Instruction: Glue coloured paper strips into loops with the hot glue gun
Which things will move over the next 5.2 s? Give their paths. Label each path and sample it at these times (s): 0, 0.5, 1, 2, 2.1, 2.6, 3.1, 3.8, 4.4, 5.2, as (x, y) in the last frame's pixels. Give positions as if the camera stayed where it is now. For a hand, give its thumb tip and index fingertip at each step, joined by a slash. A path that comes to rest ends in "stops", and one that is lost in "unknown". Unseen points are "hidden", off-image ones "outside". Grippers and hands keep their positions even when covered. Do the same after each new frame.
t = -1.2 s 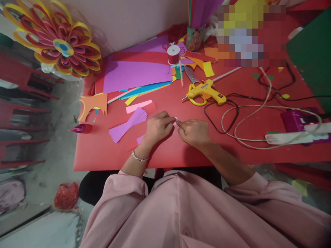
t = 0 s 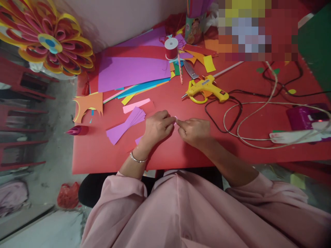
layered pink and purple paper strips: (175, 123) (175, 124) (175, 123) (175, 123) (175, 124) (175, 123) (174, 123) (168, 124) (165, 126) (151, 116)
left hand: (171, 120)/(174, 121) (171, 120)/(174, 121) (170, 121)/(175, 121) (170, 121)/(175, 121) (170, 121)/(175, 121) (170, 121)/(175, 121) (170, 121)/(175, 120) (169, 131)/(163, 120) (160, 130)/(157, 130) (191, 147)/(179, 126)
right hand: (180, 125)/(175, 120) (181, 125)/(176, 120) (181, 125)/(176, 120) (181, 125)/(177, 121) (182, 125)/(176, 121) (182, 125)/(176, 120) (180, 125)/(174, 120) (181, 123)/(174, 118) (176, 126)/(175, 110) (177, 115)/(176, 115)

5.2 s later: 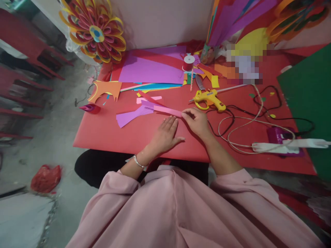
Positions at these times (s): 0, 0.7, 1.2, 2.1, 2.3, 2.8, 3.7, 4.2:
left hand: (189, 142)/(182, 124) (189, 149)/(184, 129) (194, 148)/(186, 120) (195, 148)/(185, 126) (194, 149)/(184, 126) (194, 145)/(186, 128) (185, 138)/(185, 142) (187, 157)/(184, 136)

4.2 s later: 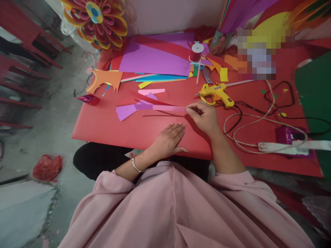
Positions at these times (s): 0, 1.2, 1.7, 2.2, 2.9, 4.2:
layered pink and purple paper strips: (161, 108) (161, 110) (161, 110) (161, 110) (161, 110) (164, 118)
left hand: (189, 153)/(187, 132) (187, 144)/(184, 128) (188, 144)/(185, 126) (188, 145)/(183, 129) (189, 169)/(194, 167) (156, 112)/(160, 111)

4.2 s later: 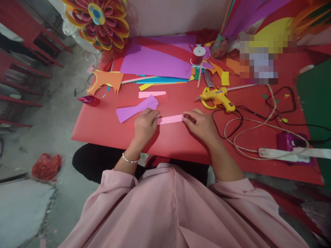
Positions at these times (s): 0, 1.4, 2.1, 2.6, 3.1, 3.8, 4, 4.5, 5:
yellow hot glue gun: (217, 96) (215, 96) (217, 96) (217, 96) (217, 96) (217, 96) (217, 95) (218, 94) (202, 104)
layered pink and purple paper strips: (164, 121) (170, 119) (159, 121) (159, 121) (166, 118) (175, 117) stops
left hand: (156, 115)/(160, 114) (173, 121)/(170, 115) (148, 115)/(146, 115) (148, 112)/(148, 113) (162, 123)/(161, 112) (183, 118)/(179, 116) (183, 117)/(180, 116) (183, 117)/(181, 116) (180, 117)/(181, 115)
right hand: (184, 118)/(182, 115) (210, 101)/(227, 94) (179, 118)/(177, 119) (179, 117)/(177, 119) (178, 117)/(177, 119) (192, 109)/(188, 111) (208, 99)/(222, 96) (214, 99)/(227, 94) (203, 107)/(209, 100)

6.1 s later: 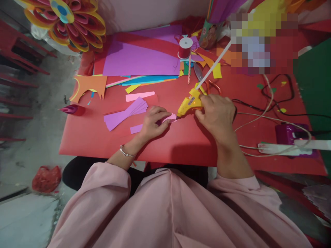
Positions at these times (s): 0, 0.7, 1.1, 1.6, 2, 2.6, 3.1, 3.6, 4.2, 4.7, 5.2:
right hand: (197, 106)/(198, 100) (198, 104)/(197, 93) (198, 104)/(197, 93) (197, 104)/(197, 94) (198, 104)/(197, 95) (196, 103)/(196, 95) (198, 105)/(197, 99) (198, 103)/(197, 96) (198, 103)/(196, 94) (196, 104)/(196, 97) (197, 102)/(198, 96)

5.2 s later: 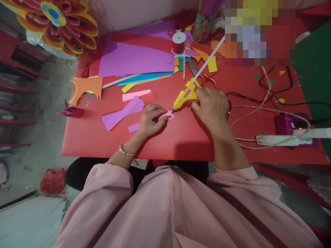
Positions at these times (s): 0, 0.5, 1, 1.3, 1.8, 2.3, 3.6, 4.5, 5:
yellow hot glue gun: (188, 94) (187, 96) (188, 96) (187, 94) (205, 83) (207, 85) stops
right hand: (193, 98)/(193, 92) (193, 100)/(192, 92) (193, 98)/(193, 91) (191, 98)/(193, 90) (202, 89)/(210, 86) (186, 104)/(181, 101) (178, 112)/(173, 111) stops

